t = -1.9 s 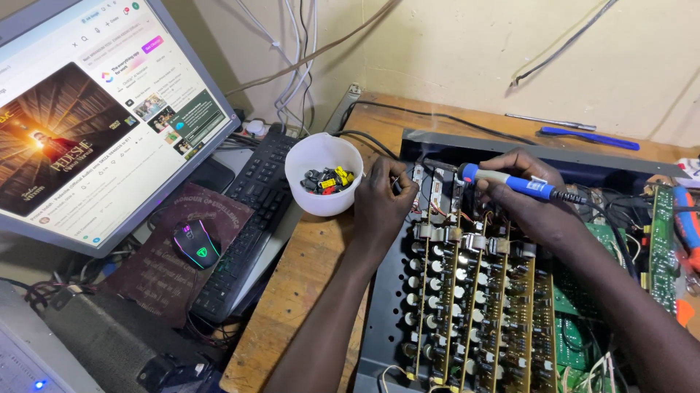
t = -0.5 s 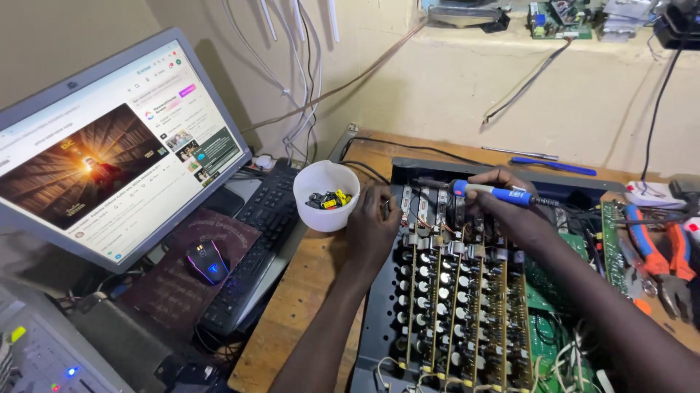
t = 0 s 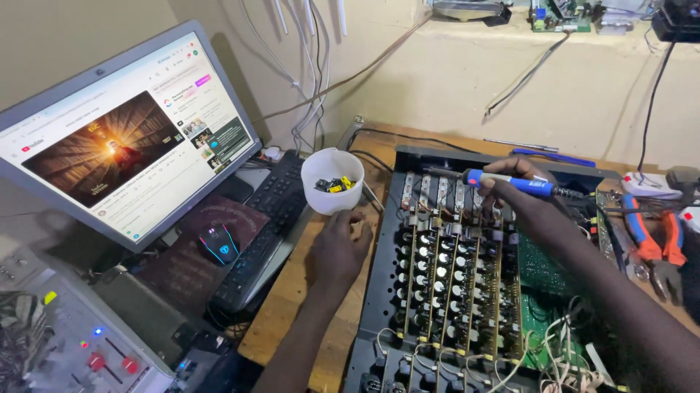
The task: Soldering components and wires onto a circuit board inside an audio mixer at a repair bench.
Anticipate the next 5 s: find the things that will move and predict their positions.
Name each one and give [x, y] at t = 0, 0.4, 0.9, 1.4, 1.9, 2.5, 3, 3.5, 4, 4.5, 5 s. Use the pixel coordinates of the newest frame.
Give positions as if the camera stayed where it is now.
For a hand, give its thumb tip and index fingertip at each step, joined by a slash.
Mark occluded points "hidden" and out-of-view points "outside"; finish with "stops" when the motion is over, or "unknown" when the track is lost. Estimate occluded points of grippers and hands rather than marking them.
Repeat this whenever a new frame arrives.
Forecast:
blue soldering iron: [498, 181] [487, 178] [476, 178] [470, 176] [467, 174] [463, 171] [451, 151] [447, 160] [489, 145] [490, 154] [490, 156]
thin piece of solder wire: [368, 212] [351, 231] [330, 253] [330, 253] [330, 253] [330, 253] [330, 253] [330, 253] [330, 253] [330, 253] [351, 216]
left hand: [368, 226]/[362, 222] [398, 174]/[392, 167] [412, 160]/[413, 162] [410, 159]/[410, 162] [409, 159]/[410, 162] [407, 165]/[409, 167] [415, 172]/[418, 169] [430, 178]/[432, 173] [423, 177]/[424, 171] [409, 184]/[404, 166] [365, 259]/[356, 243]
right hand: [484, 181]/[486, 176] [476, 177]/[477, 166] [461, 176]/[466, 163] [458, 177]/[462, 164] [455, 174]/[460, 163] [452, 172]/[455, 156] [445, 174]/[442, 141] [440, 174]/[438, 146] [480, 156]/[482, 131] [471, 166]/[488, 139] [477, 153]/[477, 137]

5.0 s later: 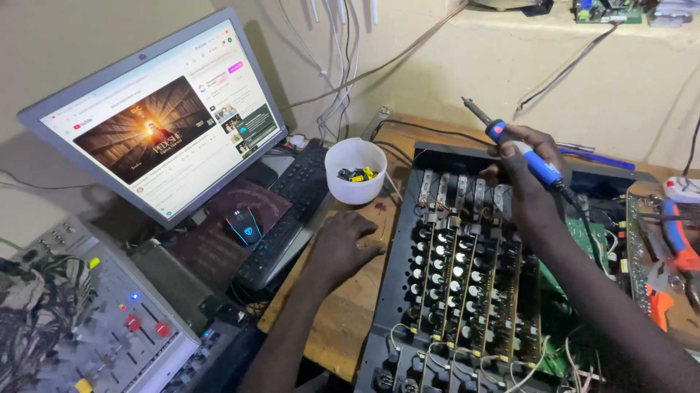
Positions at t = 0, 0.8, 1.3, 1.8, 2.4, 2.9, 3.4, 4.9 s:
blue soldering iron: [517, 150] [486, 170] [481, 169] [482, 169] [483, 169] [482, 169] [482, 169] [474, 167]
thin piece of solder wire: [371, 203] [406, 149] stops
left hand: [382, 246]/[375, 231] [398, 136]/[398, 133] [402, 138]/[406, 136] [402, 137]/[406, 136] [402, 137]/[406, 136] [402, 138]/[403, 138] [401, 141]/[403, 140] [397, 145]/[400, 143]
right hand: [504, 146]/[505, 130] [476, 162]/[475, 157] [474, 159]/[472, 155] [473, 160]/[472, 155] [474, 158]/[472, 155] [473, 157]/[473, 155] [474, 157]/[473, 153] [465, 159]/[466, 156]

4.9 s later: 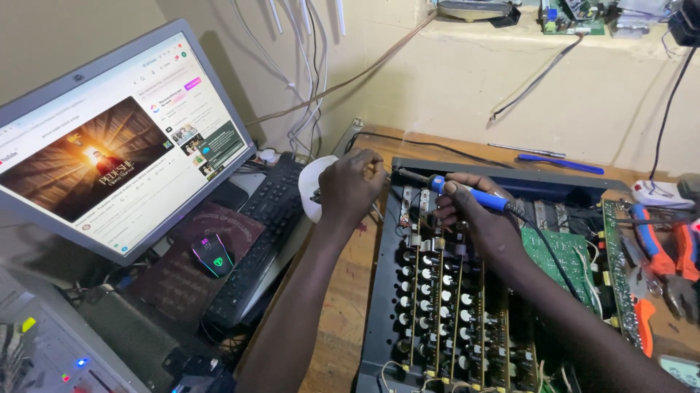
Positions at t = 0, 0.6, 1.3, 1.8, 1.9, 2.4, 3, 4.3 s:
thin piece of solder wire: [387, 171] [388, 171] [387, 171] [389, 169] [389, 169] [384, 170] [368, 201] [332, 262]
left hand: [376, 168]/[379, 165] [377, 167]/[380, 165] [376, 167]/[379, 165] [379, 167]/[382, 166] [379, 168]/[383, 167] [375, 164]/[376, 161] [360, 199]/[362, 196] [397, 185]/[399, 183]

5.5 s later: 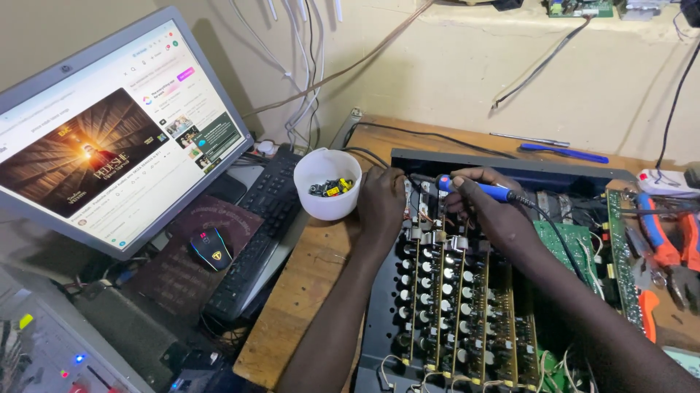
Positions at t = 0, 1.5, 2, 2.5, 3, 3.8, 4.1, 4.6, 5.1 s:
blue soldering iron: [467, 188] [472, 184] [478, 183] [477, 183] [477, 183] [471, 187] [470, 188] [477, 185] [482, 186]
right hand: [457, 180]/[454, 176] [465, 175]/[462, 173] [466, 173]/[464, 170] [467, 175]/[462, 172] [470, 174]/[464, 171] [460, 180]/[458, 175] [457, 180]/[454, 174] [468, 178]/[465, 174] [472, 177]/[469, 174]

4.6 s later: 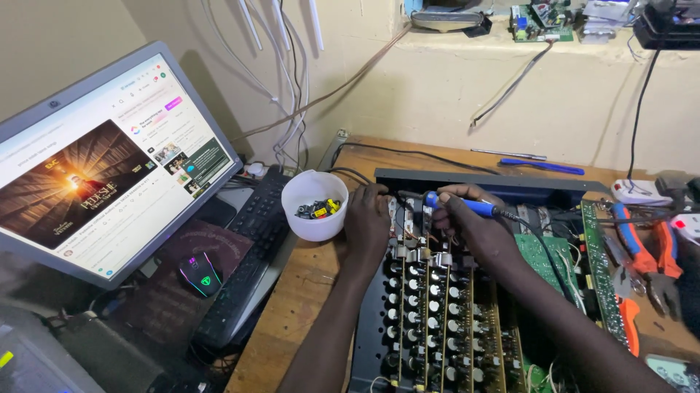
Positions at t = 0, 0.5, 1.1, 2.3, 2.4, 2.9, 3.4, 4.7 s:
blue soldering iron: [453, 203] [458, 204] [449, 207] [449, 205] [450, 206] [454, 206] [535, 190] [633, 241]
right hand: [444, 197]/[442, 193] [448, 196]/[445, 193] [435, 200]/[431, 193] [439, 199]/[434, 194] [440, 200]/[435, 194] [443, 201]/[440, 195] [524, 184]/[513, 176] [627, 238]/[619, 217]

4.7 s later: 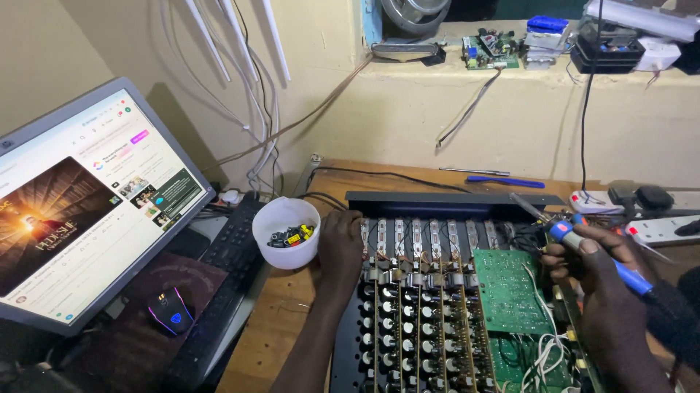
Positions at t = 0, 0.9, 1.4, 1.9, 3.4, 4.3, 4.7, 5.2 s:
blue soldering iron: [588, 250] [578, 252] [581, 253] [584, 254] [568, 255] [518, 252] [428, 235] [420, 232]
right hand: [583, 248]/[574, 228] [576, 249]/[567, 224] [576, 252]/[572, 224] [580, 251]/[574, 230] [563, 251]/[555, 232] [512, 253]/[499, 238] [419, 240]/[413, 229] [408, 235]/[402, 225]

